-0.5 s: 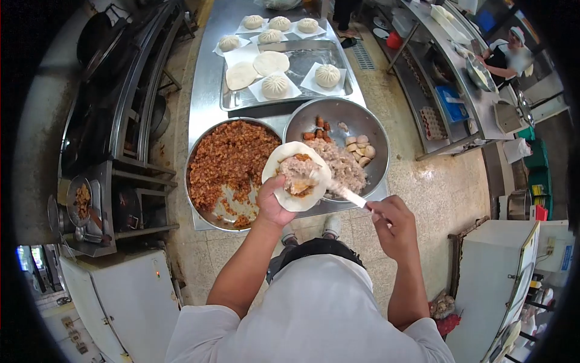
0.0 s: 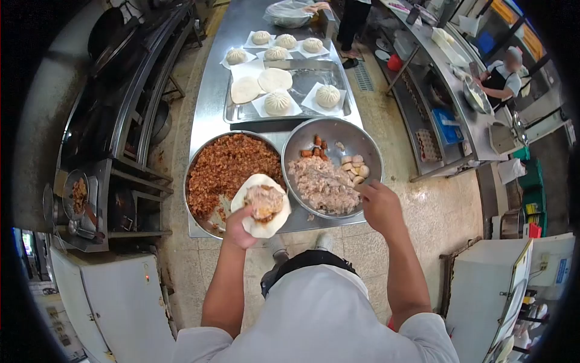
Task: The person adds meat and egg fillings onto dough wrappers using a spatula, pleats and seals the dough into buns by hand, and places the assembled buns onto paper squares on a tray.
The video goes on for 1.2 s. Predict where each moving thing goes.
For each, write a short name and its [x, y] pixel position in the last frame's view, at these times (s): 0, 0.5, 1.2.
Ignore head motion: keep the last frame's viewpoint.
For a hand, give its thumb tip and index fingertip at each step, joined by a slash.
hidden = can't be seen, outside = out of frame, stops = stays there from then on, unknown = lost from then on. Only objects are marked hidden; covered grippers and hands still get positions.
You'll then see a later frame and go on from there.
round dough wrapper with filling: [261, 205] [261, 212] [292, 187]
flat filling spatula: [352, 187] [322, 188] [316, 205]
left hand: [249, 206]/[262, 187] [242, 213]/[257, 194] [277, 188]/[295, 171]
right hand: [363, 197]/[356, 188] [338, 200]/[336, 197] [343, 227]/[339, 219]

